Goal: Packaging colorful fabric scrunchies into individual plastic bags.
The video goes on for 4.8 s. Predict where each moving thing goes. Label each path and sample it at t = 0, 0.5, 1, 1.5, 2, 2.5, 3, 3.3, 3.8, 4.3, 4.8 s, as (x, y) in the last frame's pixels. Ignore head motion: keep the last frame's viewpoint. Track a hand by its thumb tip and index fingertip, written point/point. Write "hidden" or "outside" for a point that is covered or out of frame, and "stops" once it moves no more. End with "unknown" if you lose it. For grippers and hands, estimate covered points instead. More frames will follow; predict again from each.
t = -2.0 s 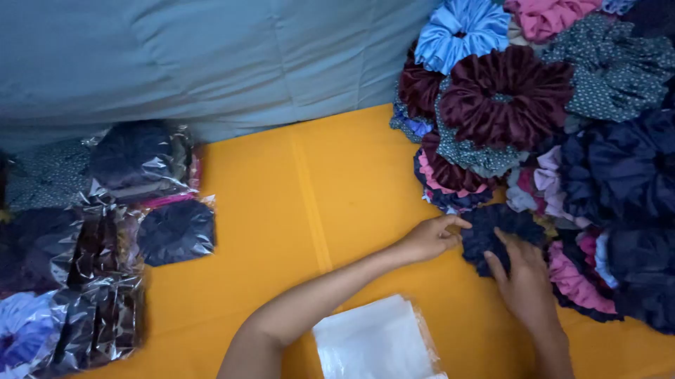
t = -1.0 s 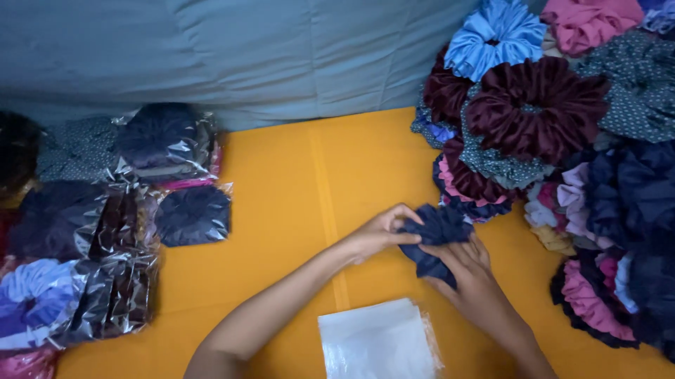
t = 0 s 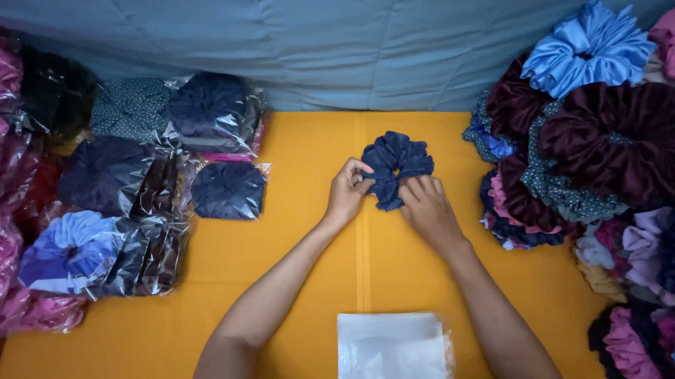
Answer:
left hand: (373, 181)/(370, 172) (368, 178)/(372, 170) (372, 180)/(377, 170) (368, 174)/(368, 165) (384, 191)/(388, 185) (376, 182)/(382, 179) (391, 202)/(387, 183) (383, 199)/(391, 188) (386, 202)/(389, 192) (387, 199)/(388, 193) (393, 195)/(391, 192)
right hand: (404, 205)/(404, 200) (405, 198)/(404, 195) (405, 200)/(406, 196) (415, 193)/(410, 178) (411, 207)/(398, 170) (415, 188)/(418, 185) (399, 195)/(393, 183) (406, 201)/(406, 192) (415, 200)/(413, 196) (405, 198)/(391, 189) (401, 201)/(397, 186)

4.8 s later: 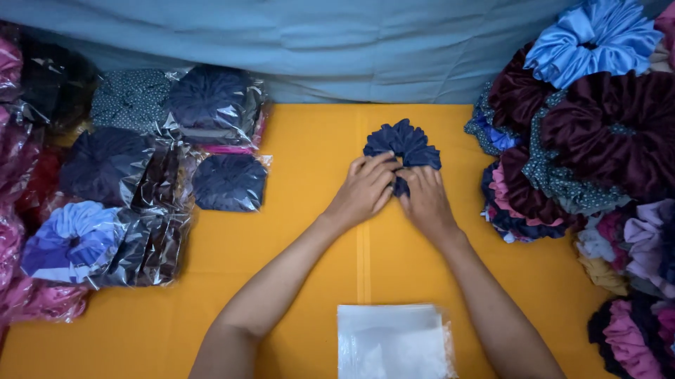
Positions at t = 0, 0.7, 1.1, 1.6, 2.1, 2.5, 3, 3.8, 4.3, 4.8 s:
left hand: (395, 186)/(392, 183) (386, 191)/(391, 176) (389, 185)/(391, 179) (390, 180)/(389, 178) (384, 181)/(389, 178) (381, 190)/(387, 174) (382, 190)/(387, 179) (381, 188)/(383, 184) (388, 189)/(385, 188) (389, 191)/(388, 181)
right hand: (402, 192)/(398, 177) (407, 193)/(395, 176) (390, 198)/(393, 178) (399, 194)/(396, 175) (406, 189)/(404, 179) (412, 189)/(406, 184) (411, 189)/(406, 180) (411, 184)/(405, 181) (410, 187)/(406, 183) (413, 193)/(406, 184)

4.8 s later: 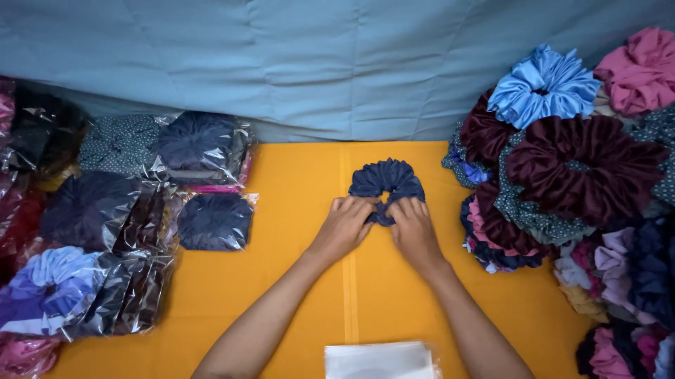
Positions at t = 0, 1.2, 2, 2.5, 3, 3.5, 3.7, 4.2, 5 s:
right hand: (398, 226)/(390, 217) (397, 220)/(395, 218) (387, 220)/(377, 208) (376, 232)/(373, 218) (388, 228)/(386, 213) (399, 219)/(391, 213) (379, 231)/(375, 210) (391, 225)/(383, 211) (389, 222)/(383, 215)

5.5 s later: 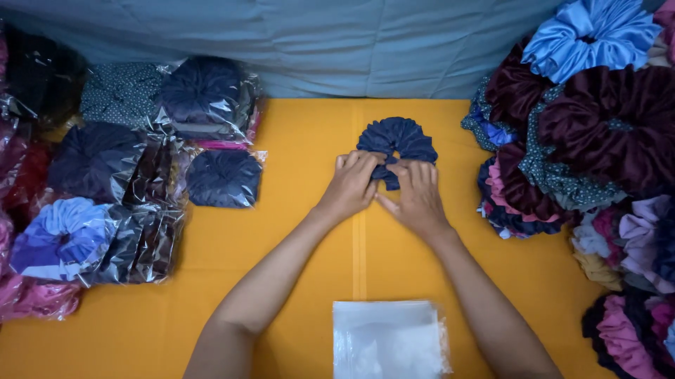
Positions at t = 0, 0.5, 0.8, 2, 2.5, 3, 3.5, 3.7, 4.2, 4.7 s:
right hand: (380, 194)/(389, 170) (407, 191)/(400, 172) (408, 183)/(400, 175) (400, 187)/(394, 171) (391, 195)/(391, 175) (414, 188)/(407, 172) (418, 179)/(414, 175) (391, 195)/(388, 172) (416, 183)/(410, 173) (404, 184)/(400, 180)

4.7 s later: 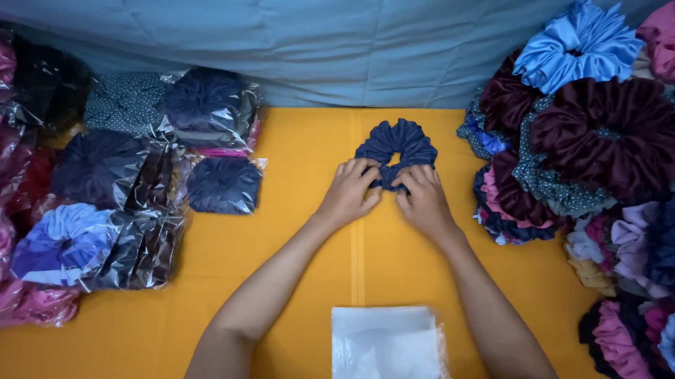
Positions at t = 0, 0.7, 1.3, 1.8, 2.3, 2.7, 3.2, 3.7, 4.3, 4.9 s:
navy blue fabric scrunchie: (395, 151) (394, 157) (394, 157) (394, 157) (394, 157) (394, 157) (393, 162) (416, 184) (431, 191) (383, 203)
clear plastic bag: hidden (383, 341) (387, 342) (385, 339) (403, 293) (378, 217) (356, 156) (349, 155) (357, 151) (357, 148)
left hand: (379, 192)/(376, 182) (367, 157)/(365, 165) (375, 165)/(372, 173) (382, 171)/(377, 178) (383, 181)/(391, 183) (370, 191)/(380, 169) (326, 151)/(305, 122) (343, 159)/(341, 157) (363, 183)/(363, 174) (359, 178)/(358, 176)
right hand: (401, 192)/(396, 187) (377, 308)/(384, 303) (401, 322)/(385, 317) (399, 307)/(398, 309) (402, 272)/(400, 264) (406, 163)/(403, 164) (399, 155)/(391, 135) (420, 179)/(407, 158) (442, 183)/(434, 160) (385, 197)/(378, 181)

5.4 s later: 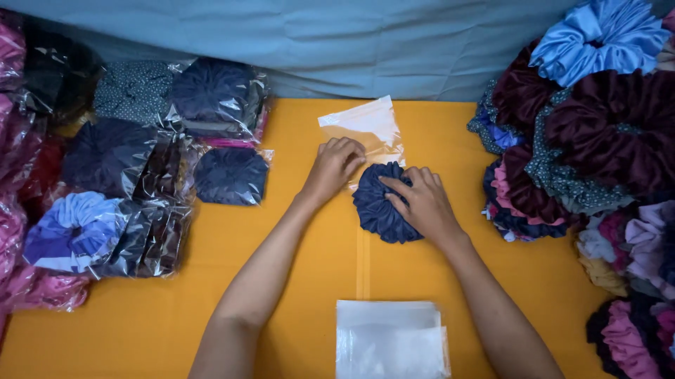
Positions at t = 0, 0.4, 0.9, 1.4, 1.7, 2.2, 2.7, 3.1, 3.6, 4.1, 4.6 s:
navy blue fabric scrunchie: (388, 202) (377, 211) (393, 189) (396, 184) (399, 180) (395, 180) (407, 182) (409, 178) (400, 184) (401, 177) (396, 171)
clear plastic bag: (362, 136) (366, 139) (365, 138) (386, 132) (394, 132) (395, 130) (393, 133) (397, 136) (390, 141) (395, 138) (389, 138)
left hand: (367, 161)/(362, 159) (372, 162)/(368, 159) (370, 157)/(366, 157) (367, 152)/(353, 146) (378, 159)/(371, 157) (369, 160)/(348, 127) (367, 163)/(375, 153) (391, 171)/(378, 156) (370, 169)/(368, 151) (384, 171)/(373, 157) (374, 167)/(362, 150)
right hand: (390, 197)/(383, 182) (376, 204)/(370, 191) (393, 180)/(391, 165) (398, 176)/(397, 157) (400, 174)/(417, 146) (395, 173)/(411, 140) (405, 172)/(424, 139) (411, 166)/(432, 139) (416, 174)/(421, 146) (423, 158)/(431, 144) (418, 171)/(428, 149)

